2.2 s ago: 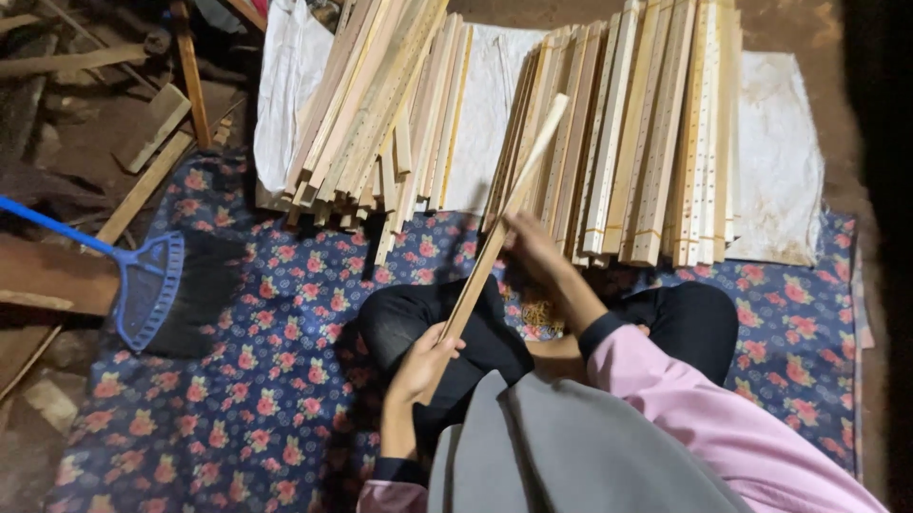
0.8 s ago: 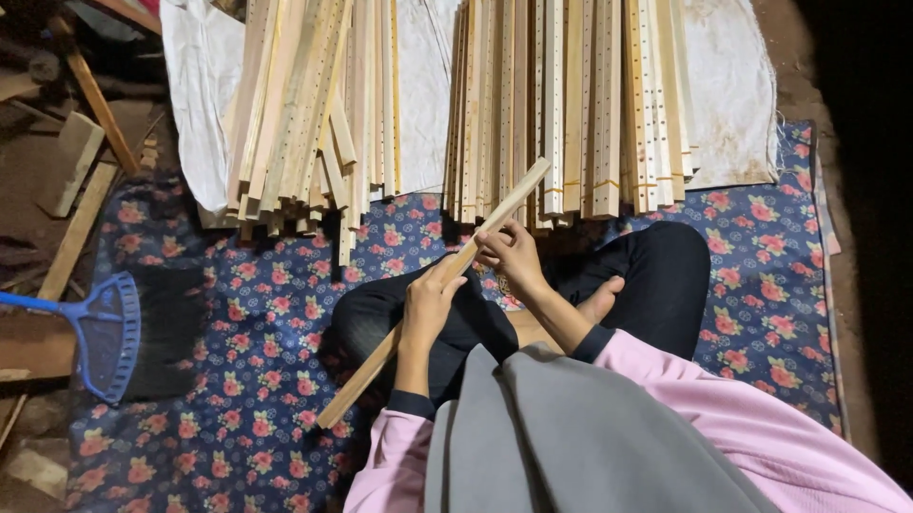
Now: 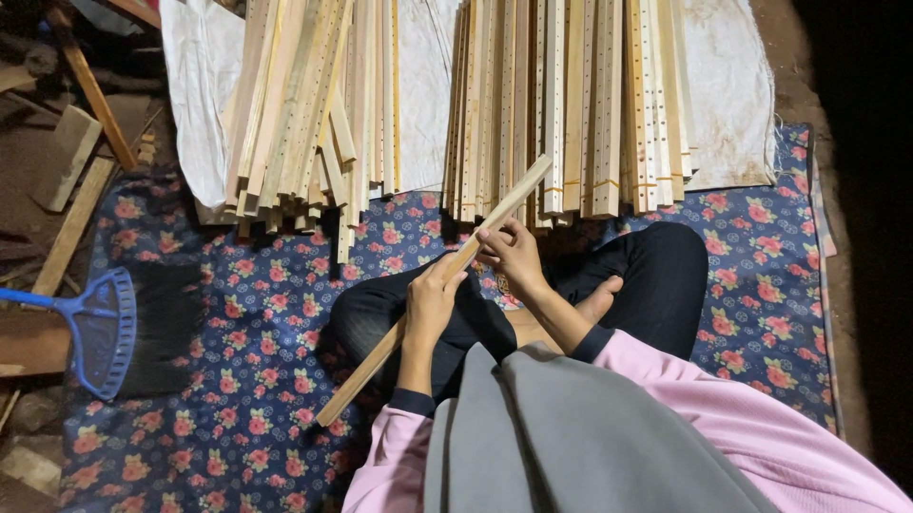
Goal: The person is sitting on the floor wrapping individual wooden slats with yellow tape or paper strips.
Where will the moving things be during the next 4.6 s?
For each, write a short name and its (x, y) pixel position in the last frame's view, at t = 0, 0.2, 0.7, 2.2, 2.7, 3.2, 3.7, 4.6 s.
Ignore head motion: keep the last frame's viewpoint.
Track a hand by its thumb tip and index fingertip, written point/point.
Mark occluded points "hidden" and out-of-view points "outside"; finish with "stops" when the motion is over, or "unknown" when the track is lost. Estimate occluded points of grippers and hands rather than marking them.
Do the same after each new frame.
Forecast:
pair of light wooden slats: (437, 289) (437, 289) (439, 294) (418, 317) (415, 321) stops
left hand: (467, 276)/(459, 256) (475, 282)/(456, 254) (470, 264)/(460, 271) (490, 244)/(485, 271) (477, 247)/(476, 280) (479, 251)/(479, 281) (478, 249)/(480, 277) (485, 254)/(485, 281)
right hand: (483, 231)/(495, 222) (482, 231)/(494, 221) (492, 232)/(501, 222) (480, 294)/(485, 289) (524, 269)/(529, 269) (499, 307)/(494, 292) (509, 280)/(510, 278) (523, 273)/(518, 268)

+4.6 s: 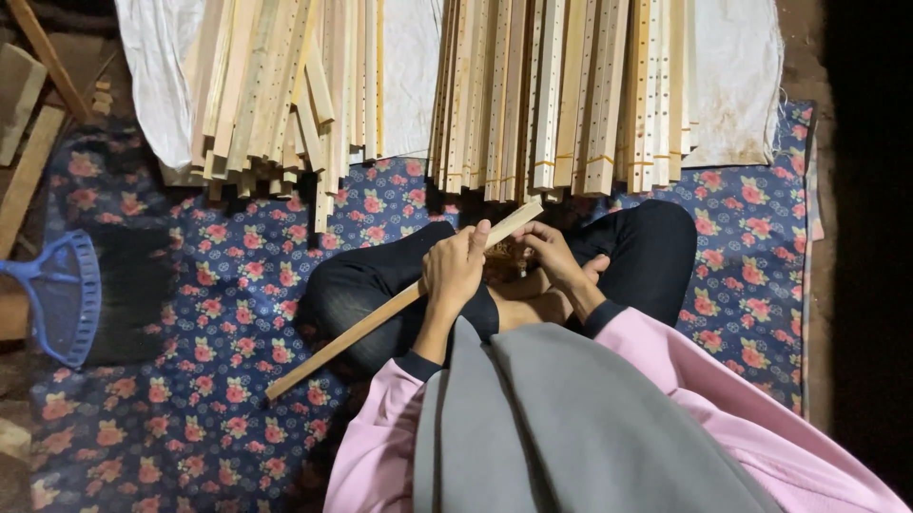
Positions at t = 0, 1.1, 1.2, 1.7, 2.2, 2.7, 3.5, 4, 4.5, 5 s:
pair of light wooden slats: (407, 296) (407, 301) (410, 297) (413, 300) (406, 307) (404, 309) (368, 294) (364, 117) (438, 213) (422, 296)
yellow rubber band: hidden (516, 255) (524, 253) (522, 231) (531, 242) (532, 251) hidden hidden (329, 370) (291, 398)
left hand: (484, 225)/(481, 252) (489, 225)/(480, 252) (489, 225)/(479, 250) (501, 239)/(490, 257) (512, 249)/(496, 266) (515, 250)/(500, 269) (518, 264)/(501, 280) (433, 171)/(387, 176) (429, 253)/(417, 233) (409, 321)/(403, 311)
right hand: (519, 240)/(514, 235) (534, 325)/(551, 338) (564, 313)/(557, 334) (556, 223)/(548, 208) (535, 244)/(531, 224) (538, 268)/(522, 245) (516, 298)/(531, 284) (451, 286)/(450, 264) (532, 143)/(532, 124) (531, 204)/(529, 196)

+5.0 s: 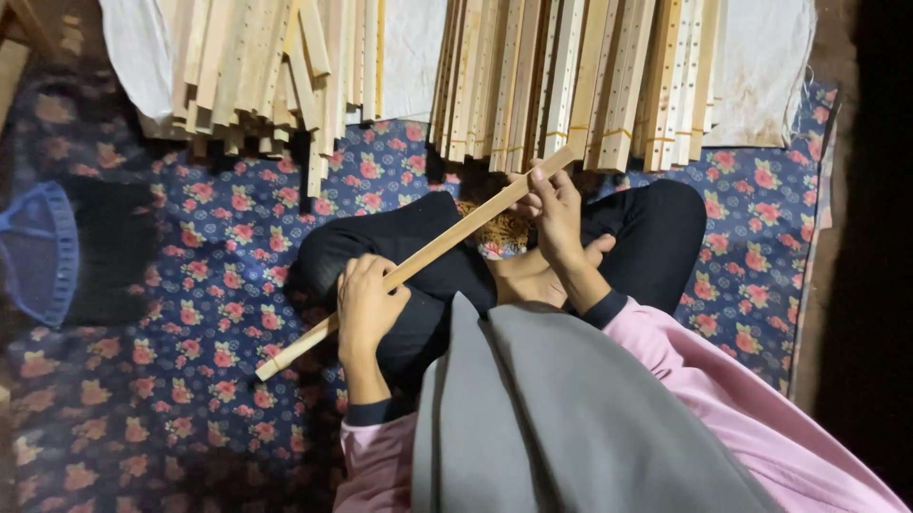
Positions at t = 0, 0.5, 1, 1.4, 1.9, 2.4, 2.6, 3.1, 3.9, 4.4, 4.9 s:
pair of light wooden slats: (417, 262) (408, 270) (412, 272) (412, 270) (408, 276) (412, 277) (408, 279) (406, 268) (412, 283) (409, 288) (374, 296)
yellow rubber band: (275, 365) (268, 351) (267, 347) (270, 351) (262, 353) (266, 346) (259, 340) (273, 354) (265, 349) (256, 339) (228, 316)
yellow rubber band: hidden hidden hidden hidden hidden (585, 204) (570, 205) (523, 224) (536, 222) (545, 237) hidden
left hand: (401, 287)/(395, 277) (513, 225)/(500, 203) (521, 224)/(506, 211) (516, 214)/(503, 208) (515, 216)/(507, 217) (519, 224)/(511, 224) (522, 231)/(513, 229) (500, 205)/(495, 205) (512, 232)/(507, 230) (522, 245)/(515, 245) (528, 271)/(513, 273)
right hand: (539, 171)/(537, 161) (524, 194)/(523, 182) (542, 191)/(557, 171) (522, 214)/(530, 214) (537, 220)/(540, 207) (581, 211)/(596, 179) (551, 216)/(572, 176) (524, 275)/(534, 277) (584, 210)/(571, 192) (556, 253)/(544, 224) (532, 294)/(531, 271)

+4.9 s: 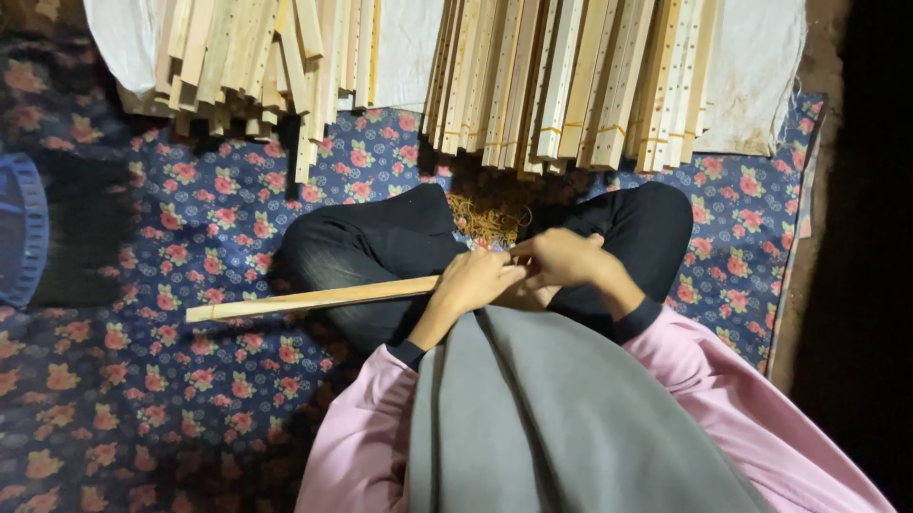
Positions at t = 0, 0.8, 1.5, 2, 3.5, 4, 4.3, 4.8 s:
pair of light wooden slats: (364, 294) outside outside outside outside stops
yellow wooden slat: (374, 53) (374, 53) (374, 53) (374, 53) (374, 53) outside outside (204, 29)
pale wooden slat: hidden hidden hidden hidden (361, 31) (368, 37) (365, 49) (379, 75)
left hand: (521, 272)/(505, 274) (499, 158)/(474, 110) (471, 111)/(476, 87) (448, 121)/(443, 110) (373, 138)/(369, 132) (376, 146)/(368, 136) (377, 149)/(367, 142) (390, 157)/(384, 150)
right hand: (524, 296)/(523, 273) (472, 162)/(497, 123) (444, 119)/(459, 91) (421, 141)/(424, 122) (382, 135)/(380, 130) (377, 81)/(389, 75) (381, 101)/(379, 90) (397, 181)/(390, 167)

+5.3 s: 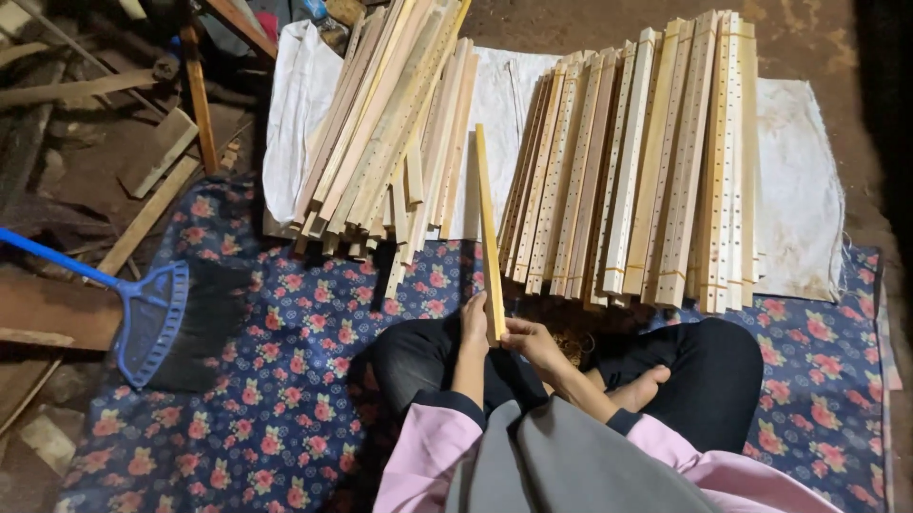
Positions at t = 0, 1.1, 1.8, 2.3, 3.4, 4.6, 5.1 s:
yellow wooden slat: (489, 232) (487, 219) (595, 294) (604, 292) (562, 366) (549, 367) (553, 374)
pale wooden slat: (485, 239) hidden (573, 283) (580, 282) (534, 361) hidden (534, 374)
left hand: (484, 291)/(485, 289) (487, 307)/(476, 300) (481, 412)/(482, 384) (487, 412)/(484, 378) (591, 345)/(585, 321) (610, 325)/(599, 334) (617, 341)/(607, 342)
right hand: (497, 336)/(498, 322) (505, 301)/(507, 288) (622, 227)/(618, 218) (647, 218)/(635, 216) (627, 306)/(635, 286) (609, 344)/(598, 346) (577, 350)/(592, 346)

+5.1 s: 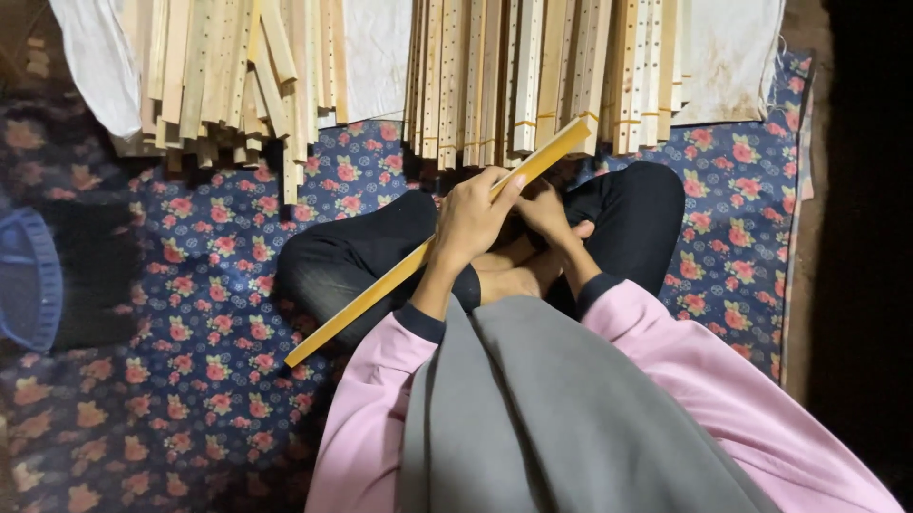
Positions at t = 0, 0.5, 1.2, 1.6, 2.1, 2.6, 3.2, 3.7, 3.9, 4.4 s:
yellow wooden slat: (438, 244) (435, 249) (431, 252) (427, 252) (442, 267) (439, 273) (417, 283) (330, 136) (370, 74) (434, 117)
pale wooden slat: (435, 238) (433, 243) (428, 246) (424, 246) (439, 260) (436, 266) (415, 275) (327, 141) (366, 78) hidden
yellow rubber band: hidden (536, 211) (562, 168) (569, 180) (570, 188) (578, 192) (573, 215) hidden hidden hidden
left hand: (520, 183)/(514, 185) (522, 185)/(512, 192) (520, 185)/(515, 190) (512, 181)/(507, 187) (534, 212)/(528, 213) (536, 219)/(530, 218) (543, 228)/(535, 233) (522, 210)/(496, 201) (454, 123)/(377, 85) (444, 147)/(419, 120)
right hand: (500, 192)/(517, 183) (546, 211)/(543, 196) (584, 179)/(574, 156) (649, 210)/(640, 230) (614, 163)/(616, 142) (589, 205)/(575, 161) (582, 231)/(564, 208) (514, 244)/(517, 234) (473, 229)/(481, 215) (516, 92)/(514, 66)

